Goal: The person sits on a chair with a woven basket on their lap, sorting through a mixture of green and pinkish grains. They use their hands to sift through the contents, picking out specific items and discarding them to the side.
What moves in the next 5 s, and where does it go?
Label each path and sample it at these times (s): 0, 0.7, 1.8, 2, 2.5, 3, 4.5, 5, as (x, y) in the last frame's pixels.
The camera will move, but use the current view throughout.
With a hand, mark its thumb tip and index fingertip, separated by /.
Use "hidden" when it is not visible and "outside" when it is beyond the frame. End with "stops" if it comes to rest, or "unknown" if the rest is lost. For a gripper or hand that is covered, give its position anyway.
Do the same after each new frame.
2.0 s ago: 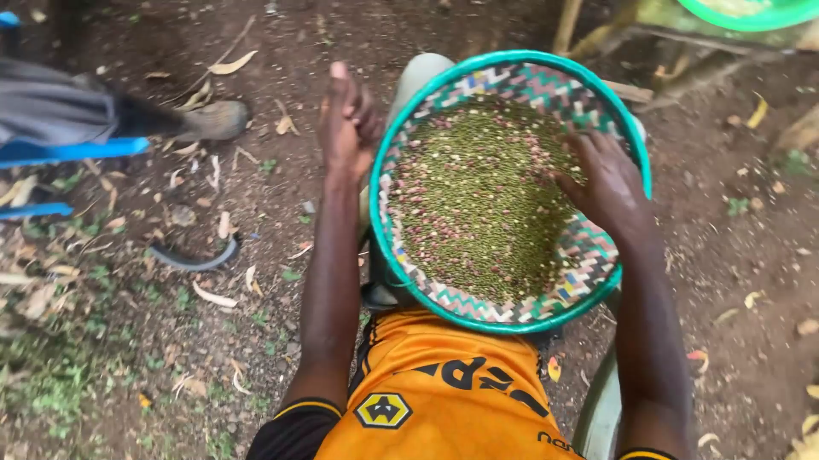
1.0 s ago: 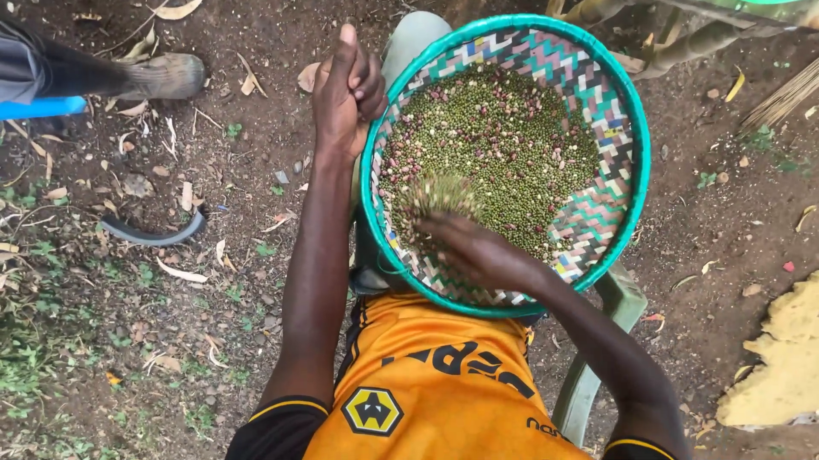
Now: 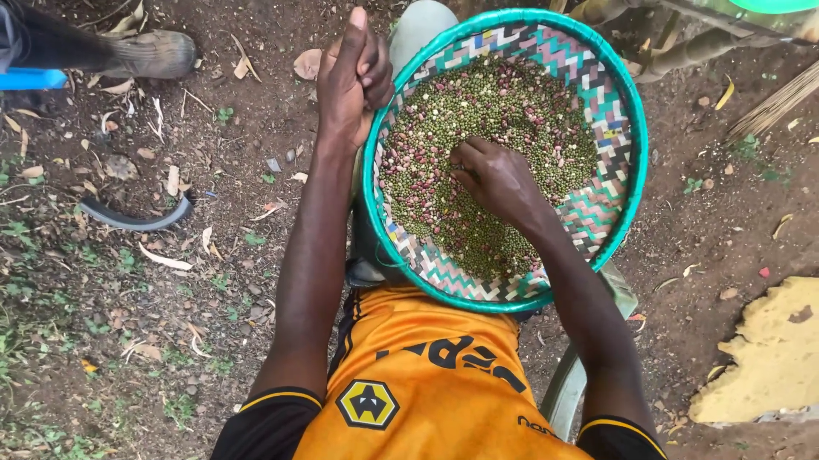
left hand: (356, 23)/(362, 70) (464, 83)/(438, 138) (485, 98)/(459, 141) (487, 102)/(460, 142) (488, 100)/(470, 143) (496, 113)/(493, 157) (477, 92)/(470, 132) (462, 96)/(494, 126)
right hand: (454, 171)/(456, 161) (478, 158)/(475, 148) (504, 140)/(490, 134) (509, 137)/(495, 126) (538, 113)/(513, 107) (545, 122)/(535, 110) (530, 139)/(526, 121) (534, 123)/(503, 114)

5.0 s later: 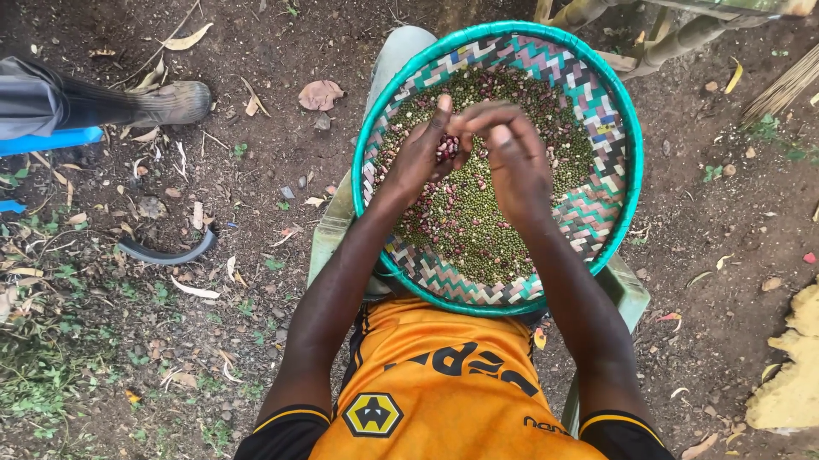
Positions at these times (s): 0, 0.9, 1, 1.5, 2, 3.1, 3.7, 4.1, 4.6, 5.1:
left hand: (435, 110)/(474, 135) (431, 101)/(427, 139) (429, 99)/(424, 137) (422, 99)/(416, 136) (388, 88)/(387, 125) stops
right hand: (501, 128)/(473, 124) (491, 180)/(492, 165) (476, 193)/(473, 179) (487, 183)/(478, 181) (431, 179)/(422, 162) (457, 156)/(459, 166) (476, 138)/(473, 144) (479, 141)/(478, 144) (450, 183)/(444, 168) (452, 183)/(444, 170)

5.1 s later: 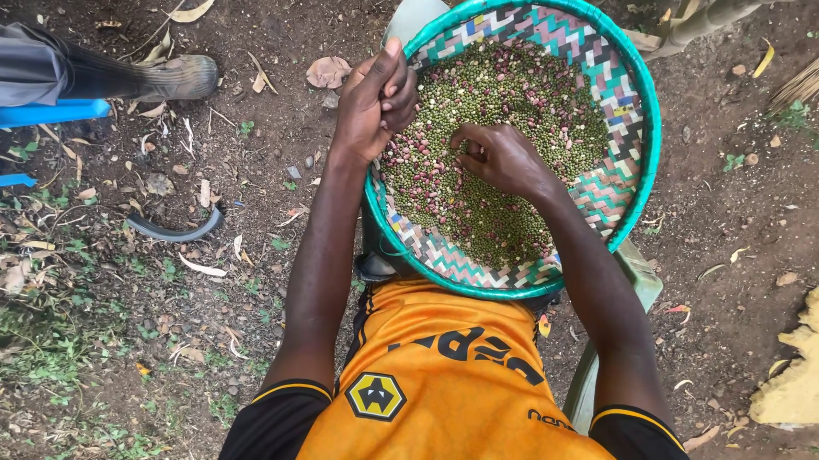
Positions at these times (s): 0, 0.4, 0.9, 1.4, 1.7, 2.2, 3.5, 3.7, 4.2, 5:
left hand: (392, 50)/(391, 93) (391, 53)/(391, 92) (390, 50)/(390, 93) (390, 52)/(389, 94) (389, 53)/(389, 93) (388, 52)/(388, 92) (391, 49)/(389, 92) (394, 48)/(390, 93) (394, 47)/(390, 92) (429, 81)/(418, 115)
right hand: (462, 161)/(454, 148) (463, 142)/(473, 143) (451, 164)/(449, 149) (466, 184)/(456, 167) (458, 195)/(455, 163) (461, 183)/(459, 172) (482, 158)/(482, 144) (476, 186)/(471, 160) (470, 181)/(464, 165) (481, 157)/(476, 148)

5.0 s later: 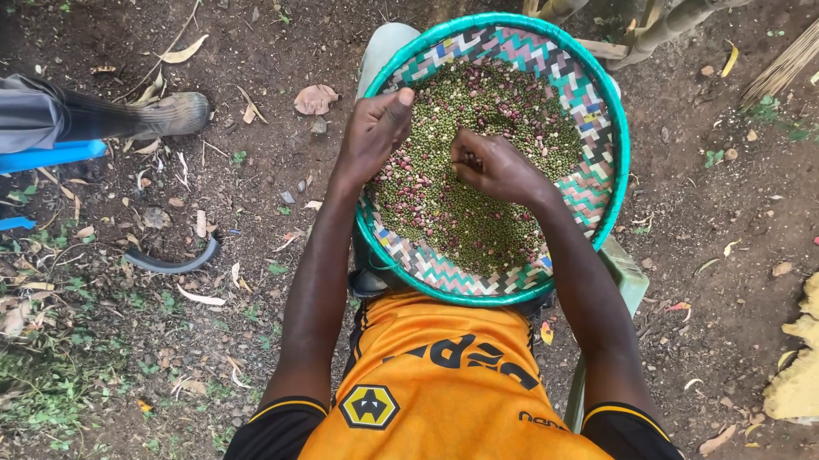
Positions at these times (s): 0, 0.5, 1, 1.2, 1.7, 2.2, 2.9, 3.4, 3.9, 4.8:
left hand: (402, 102)/(397, 134) (324, 66)/(341, 112) (316, 61)/(336, 106) (320, 61)/(337, 106) (324, 63)/(340, 106) (340, 71)/(351, 117) (340, 65)/(351, 110) stops
right hand: (462, 170)/(457, 161) (442, 180)/(452, 176) (427, 196)/(425, 179) (425, 195)/(425, 178) (432, 182)/(432, 178) (436, 182)/(434, 182) (421, 199)/(422, 181) (421, 193)/(421, 185) (421, 191)/(421, 187) (437, 181)/(444, 178)

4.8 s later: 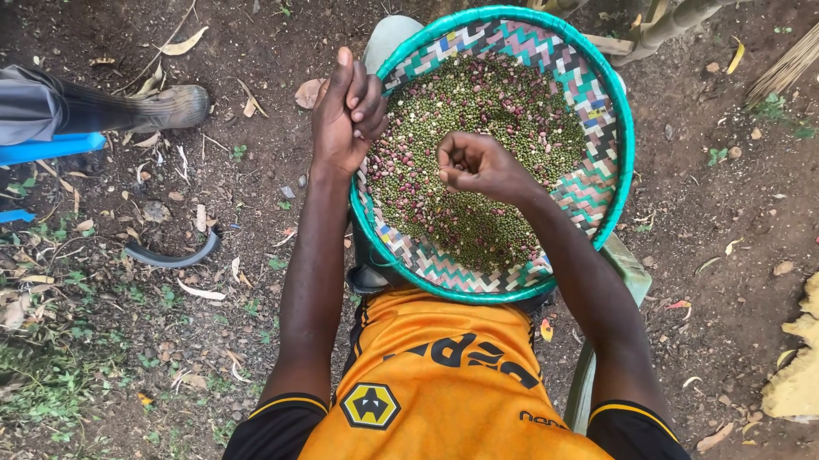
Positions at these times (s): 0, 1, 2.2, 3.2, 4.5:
right hand: (440, 177)/(447, 174) (420, 181)/(418, 178) (408, 168)/(409, 160) (419, 175)/(416, 168) (424, 179)/(428, 176)

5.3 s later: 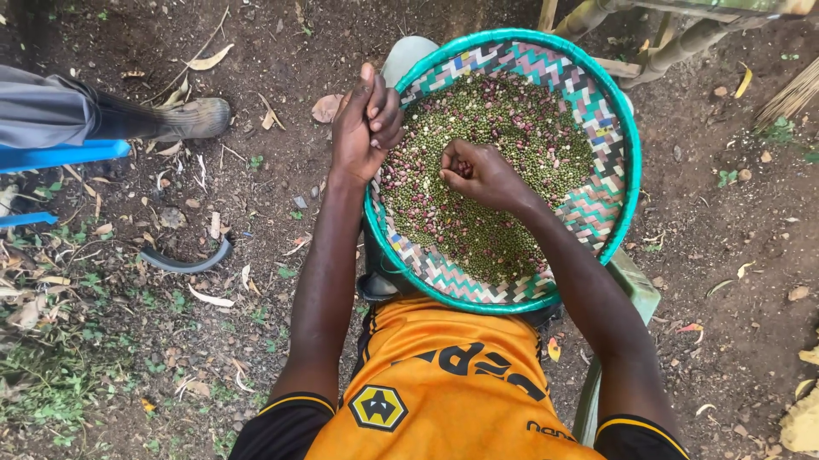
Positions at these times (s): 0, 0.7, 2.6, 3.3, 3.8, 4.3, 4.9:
woven basket with teal rim: (503, 171) (503, 171) (503, 171) (496, 177) (494, 180) (490, 184) (496, 161)
handful of reddish-pink beans: hidden hidden (520, 183) (627, 149) hidden hidden hidden
left hand: (365, 75)/(374, 114) (476, 159)/(489, 180) (557, 235)/(579, 231) (423, 79)/(418, 56) (429, 79)/(414, 46) (420, 81)/(402, 50) (401, 83)/(392, 49)
right hand: (445, 176)/(446, 173) (468, 181)/(466, 191) (563, 179)/(580, 183) (634, 106)/(614, 137) unknown

